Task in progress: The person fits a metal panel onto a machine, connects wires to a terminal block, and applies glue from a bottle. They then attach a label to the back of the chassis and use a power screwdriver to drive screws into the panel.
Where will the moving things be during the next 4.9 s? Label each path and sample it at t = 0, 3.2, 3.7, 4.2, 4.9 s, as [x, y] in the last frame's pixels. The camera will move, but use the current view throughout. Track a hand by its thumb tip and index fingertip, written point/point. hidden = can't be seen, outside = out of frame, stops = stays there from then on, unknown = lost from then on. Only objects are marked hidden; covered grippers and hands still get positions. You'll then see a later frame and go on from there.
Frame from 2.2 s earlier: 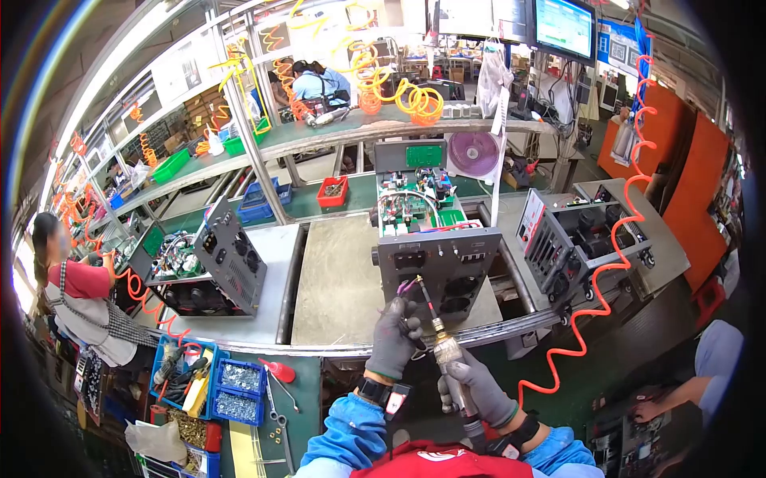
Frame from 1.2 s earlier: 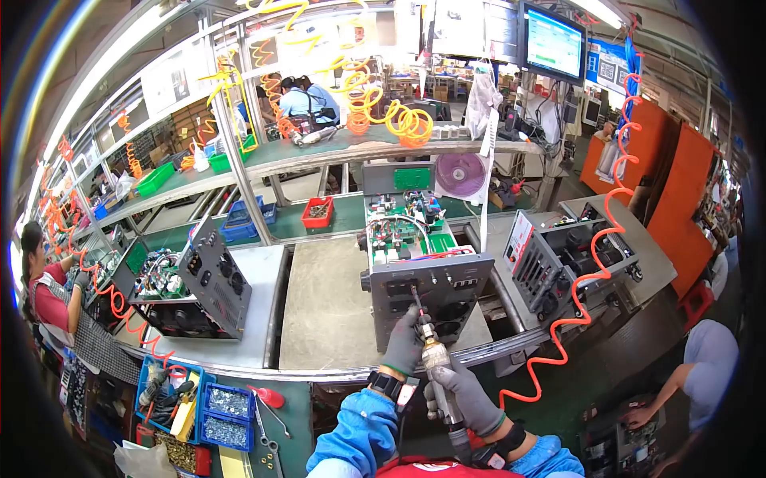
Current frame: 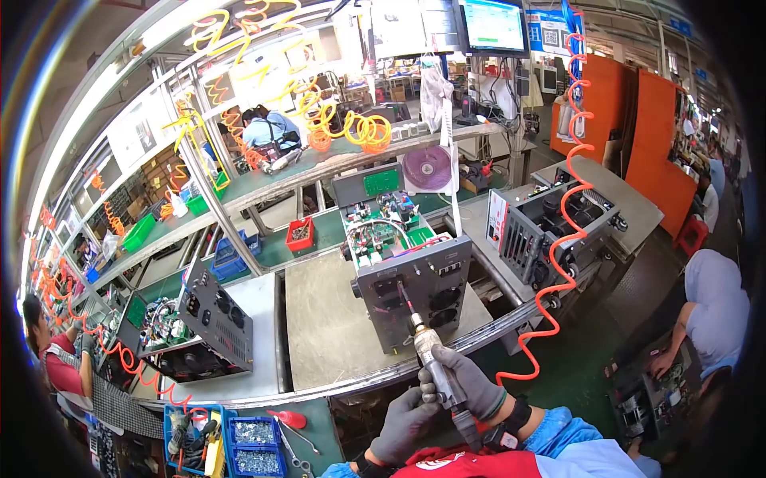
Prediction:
pneumatic power screwdriver: [432, 356] hidden [531, 421] [534, 414] [545, 412]

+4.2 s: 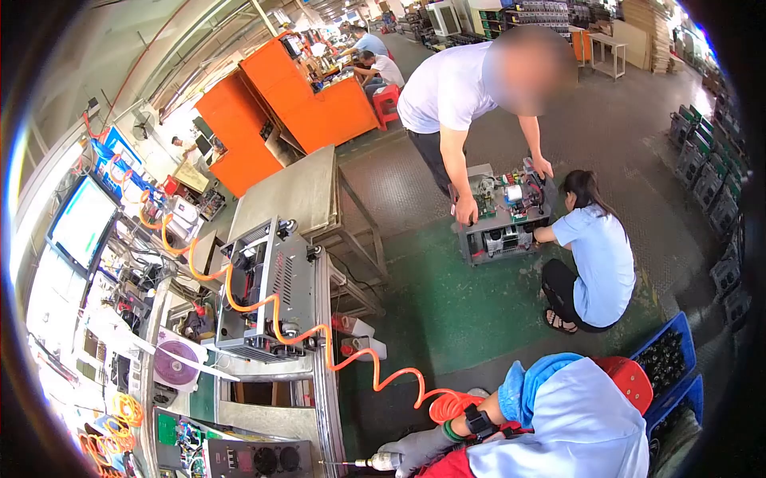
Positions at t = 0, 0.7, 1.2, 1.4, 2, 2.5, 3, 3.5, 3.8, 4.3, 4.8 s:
pneumatic power screwdriver: [393, 461] [390, 460] [369, 462] [352, 470] outside outside outside outside outside outside outside
left hand: [262, 477]/outside [252, 475]/outside outside outside outside outside outside outside outside outside outside
right hand: [399, 474]/[393, 465] [395, 474]/[385, 467] outside/[357, 463] outside/[341, 467] outside outside outside outside outside outside outside

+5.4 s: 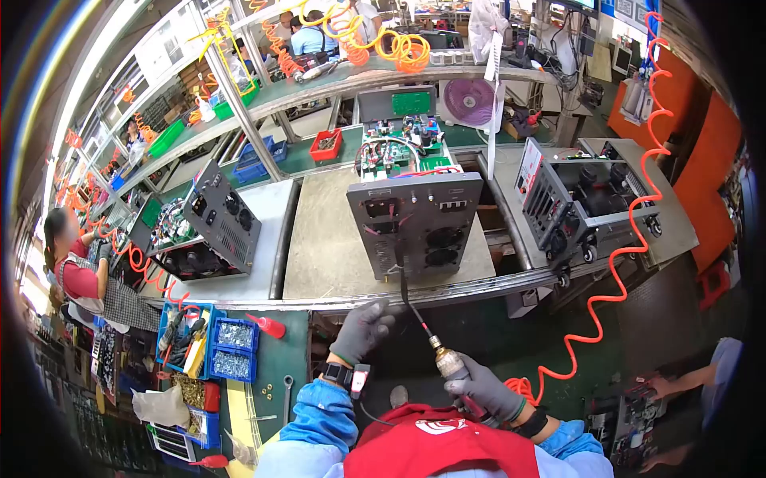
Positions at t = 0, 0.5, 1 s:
pneumatic power screwdriver: [456, 373] [438, 375] [437, 375]
right hand: [448, 387]/[446, 358] [431, 393]/[428, 360] [434, 394]/[428, 364]

